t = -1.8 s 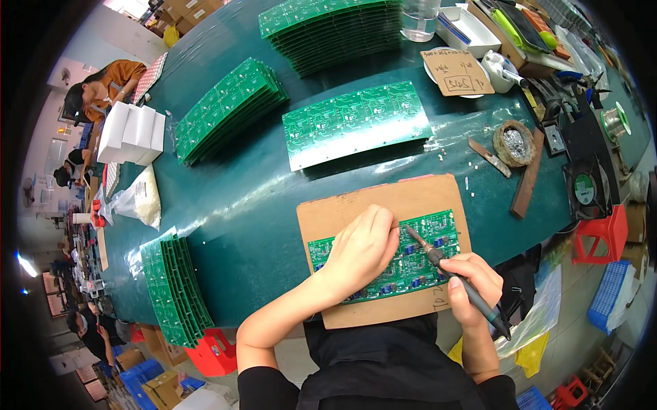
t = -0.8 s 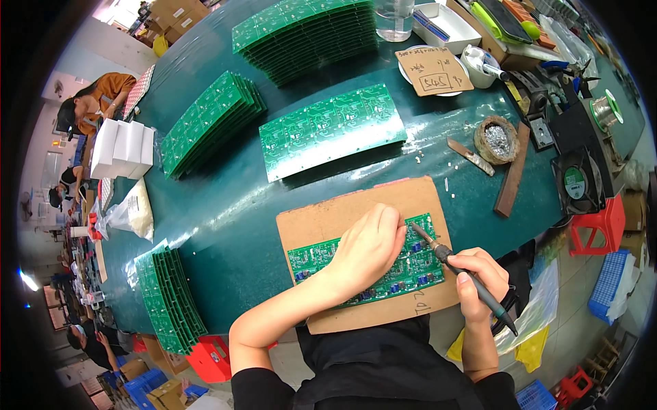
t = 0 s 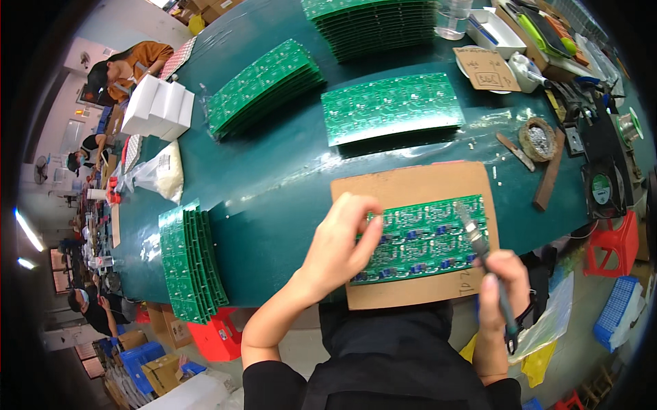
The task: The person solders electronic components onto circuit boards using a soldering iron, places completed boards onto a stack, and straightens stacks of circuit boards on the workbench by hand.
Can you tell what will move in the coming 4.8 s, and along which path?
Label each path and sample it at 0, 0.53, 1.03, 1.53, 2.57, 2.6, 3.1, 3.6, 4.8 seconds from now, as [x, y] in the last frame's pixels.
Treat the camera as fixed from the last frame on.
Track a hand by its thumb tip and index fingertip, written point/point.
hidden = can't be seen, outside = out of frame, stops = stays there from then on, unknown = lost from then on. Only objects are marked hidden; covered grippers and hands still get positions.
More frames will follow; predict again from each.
soldering iron: [490, 269] [401, 307] [424, 304] [426, 303] [482, 295] [485, 294] [484, 293] [484, 293] [520, 283]
left hand: [378, 221]/[380, 215] [340, 257]/[341, 254] [347, 259]/[346, 256] [371, 255]/[372, 252] [398, 254]/[400, 247] [401, 253]/[403, 246] [428, 245]/[429, 240] [427, 248]/[430, 244] [452, 242]/[455, 239]
right hand: [486, 274]/[492, 257] [394, 304]/[393, 293] [419, 304]/[419, 294] [420, 302]/[420, 292] [477, 298]/[481, 286] [479, 298]/[482, 285] [478, 295]/[480, 285] [477, 295]/[480, 284] [516, 278]/[517, 267]

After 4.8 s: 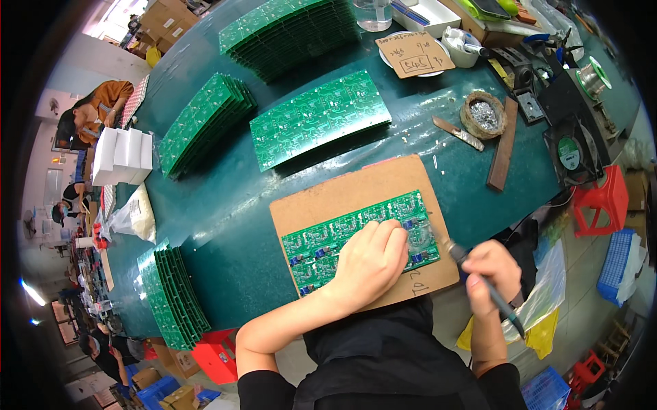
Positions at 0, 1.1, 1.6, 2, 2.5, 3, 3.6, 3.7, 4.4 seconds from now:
soldering iron: [478, 277] [473, 219] [454, 239] [535, 214] [439, 93] [419, 92] [456, 146] [451, 168] [414, 247]
cardboard pad with red foam backing: [362, 236] [369, 233] [363, 233] [383, 220] [333, 114] [329, 114] [356, 234] [364, 236] [358, 240]
green circuit board panel: [361, 244] [135, 280] [158, 298] stops
green circuit board panel: [320, 119] [320, 119] [320, 119] [320, 119] hidden hidden [344, 213] [355, 220] [345, 243]
thin solder wire: hidden [166, 312] [204, 296] [233, 283] [268, 268] [271, 256] [247, 294] [254, 297] hidden
left hand: [401, 243]/[401, 239] [164, 312]/[162, 321] [175, 304]/[172, 309] [211, 295]/[212, 281] [267, 159]/[265, 156] [267, 151]/[262, 154] [271, 244]/[264, 234] [274, 244]/[278, 244] [259, 253]/[268, 247]
right hand: [472, 273]/[472, 260] [451, 215]/[456, 212] [444, 258]/[445, 246] [492, 225]/[518, 195] [408, 94]/[426, 83] [390, 90]/[407, 79] [445, 199]/[452, 181] [443, 207]/[445, 196] [401, 268]/[395, 237]

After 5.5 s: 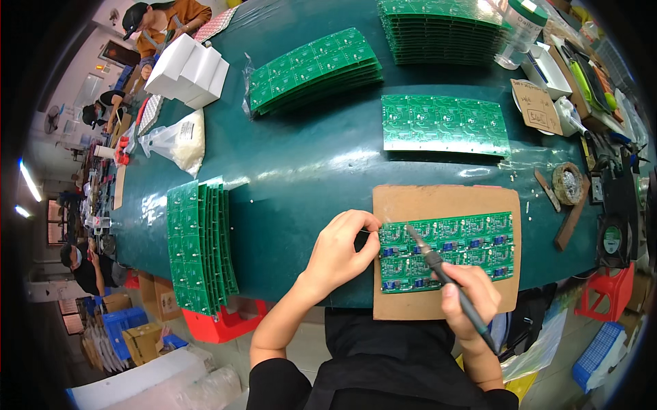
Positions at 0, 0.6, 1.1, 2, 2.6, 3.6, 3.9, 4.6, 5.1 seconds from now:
soldering iron: [450, 285] [460, 282] [492, 280] [513, 277] [512, 276] [529, 269] [572, 237] [435, 317] [429, 314]
left hand: [376, 234]/[373, 228] [403, 230]/[402, 225] [420, 229]/[419, 223] [452, 226]/[449, 217] [456, 226]/[455, 221] [482, 225]/[481, 219] [478, 226]/[482, 220] [373, 264]/[373, 261] [377, 263]/[377, 260]
right hand: [444, 284]/[447, 265] [454, 280]/[456, 263] [487, 279]/[490, 263] [509, 276]/[510, 261] [508, 273]/[509, 259] [530, 269]/[531, 254] [573, 236]/[577, 222] [427, 312]/[432, 303] [423, 311]/[427, 304]

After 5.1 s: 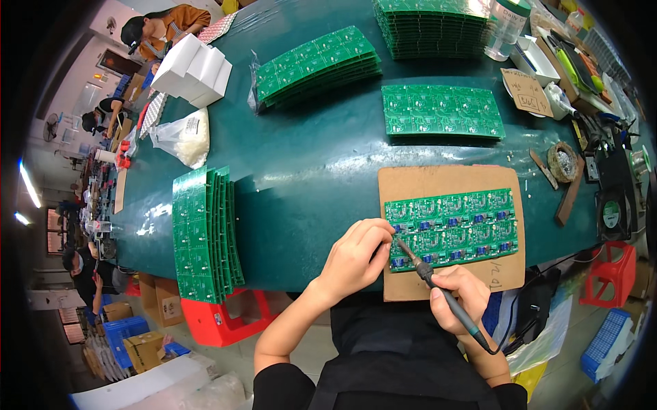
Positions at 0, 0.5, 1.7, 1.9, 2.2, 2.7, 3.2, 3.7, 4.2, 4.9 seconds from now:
soldering iron: [440, 290] [473, 289] [441, 291] [448, 291] [500, 283] [496, 286] [507, 281] [521, 279] [514, 279] [534, 276]
left hand: [386, 244]/[385, 240] [411, 243]/[411, 238] [388, 252]/[393, 225] [389, 252]/[394, 225] [381, 232]/[379, 211] [437, 241]/[437, 233] [437, 240]/[440, 235] [463, 237]/[465, 228] [463, 236]/[465, 230] [485, 230]/[487, 225]
right hand: [434, 289]/[439, 279] [467, 287]/[473, 278] [434, 291]/[438, 281] [440, 290]/[445, 280] [491, 285]/[497, 274] [487, 284]/[493, 274] [501, 282]/[505, 272] [514, 278]/[518, 270] [509, 279]/[513, 269] [527, 274]/[531, 266]

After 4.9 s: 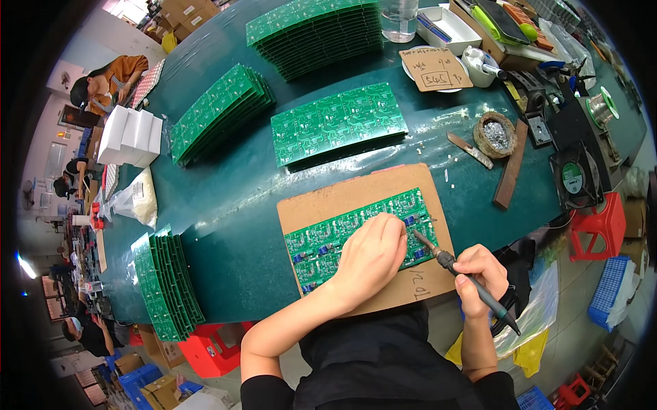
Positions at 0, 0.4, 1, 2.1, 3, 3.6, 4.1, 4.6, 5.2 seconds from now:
soldering iron: [465, 278] [509, 225] [513, 239] [510, 268] [534, 231] [546, 209] [500, 170] [482, 191] [481, 189]
cardboard pad with red foam backing: [366, 241] [366, 241] [366, 241] [359, 255] [413, 181] [416, 190] [359, 175] [356, 212] [339, 215]
green circuit board panel: [362, 240] [362, 240] [270, 230] [152, 292] stops
green circuit board panel: [338, 123] [338, 123] [338, 123] [338, 123] [338, 115] [308, 111] hidden hidden hidden
thin solder wire: hidden hidden [251, 280] hidden [274, 247] [276, 229] hidden hidden hidden
left hand: [401, 238]/[399, 233] [406, 241]/[404, 235] [244, 279]/[232, 283] [207, 304]/[211, 295] [289, 144]/[291, 146] [281, 136]/[276, 148] [285, 196]/[299, 197] [291, 238]/[303, 234] [272, 263]/[279, 231]
right hand: [457, 277]/[460, 268] [503, 219]/[504, 208] [509, 218]/[502, 207] [456, 298]/[496, 255] [499, 213]/[529, 207] [522, 196]/[540, 195] [466, 154]/[485, 151] [448, 184]/[466, 173] [445, 186]/[469, 167]

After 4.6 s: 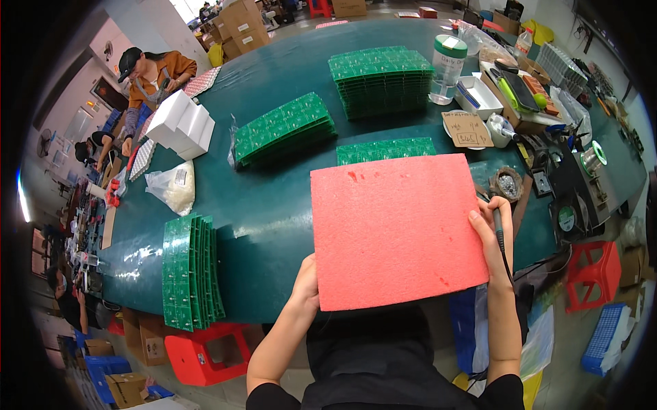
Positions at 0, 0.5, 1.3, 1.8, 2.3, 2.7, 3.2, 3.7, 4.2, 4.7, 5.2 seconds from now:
soldering iron: [497, 220] [497, 217] [457, 255] [422, 266] [385, 280] [380, 278] [410, 270] [409, 271] [431, 264] [439, 264] [433, 264]
cardboard pad with red foam backing: [398, 232] [389, 229] [393, 267] stops
thin solder wire: hidden hidden [295, 302] [308, 275] [340, 243] hidden hidden hidden hidden hidden hidden
left hand: [336, 249]/[344, 248] [324, 262]/[327, 240] [321, 268]/[341, 264] [303, 240]/[313, 244] [333, 251]/[329, 248] [335, 251]/[333, 246] [331, 252]/[333, 247] [353, 245]/[349, 239] [356, 248]/[354, 241] [366, 234]/[361, 230] [379, 239]/[377, 233]
right hand: [473, 214]/[486, 207] [472, 214]/[488, 201] [460, 277]/[457, 270] [414, 281]/[413, 258] [382, 282]/[377, 265] [377, 281]/[371, 264] [406, 271]/[402, 257] [404, 271]/[399, 256] [427, 268]/[422, 253] [435, 266]/[430, 251] [428, 266]/[422, 252]

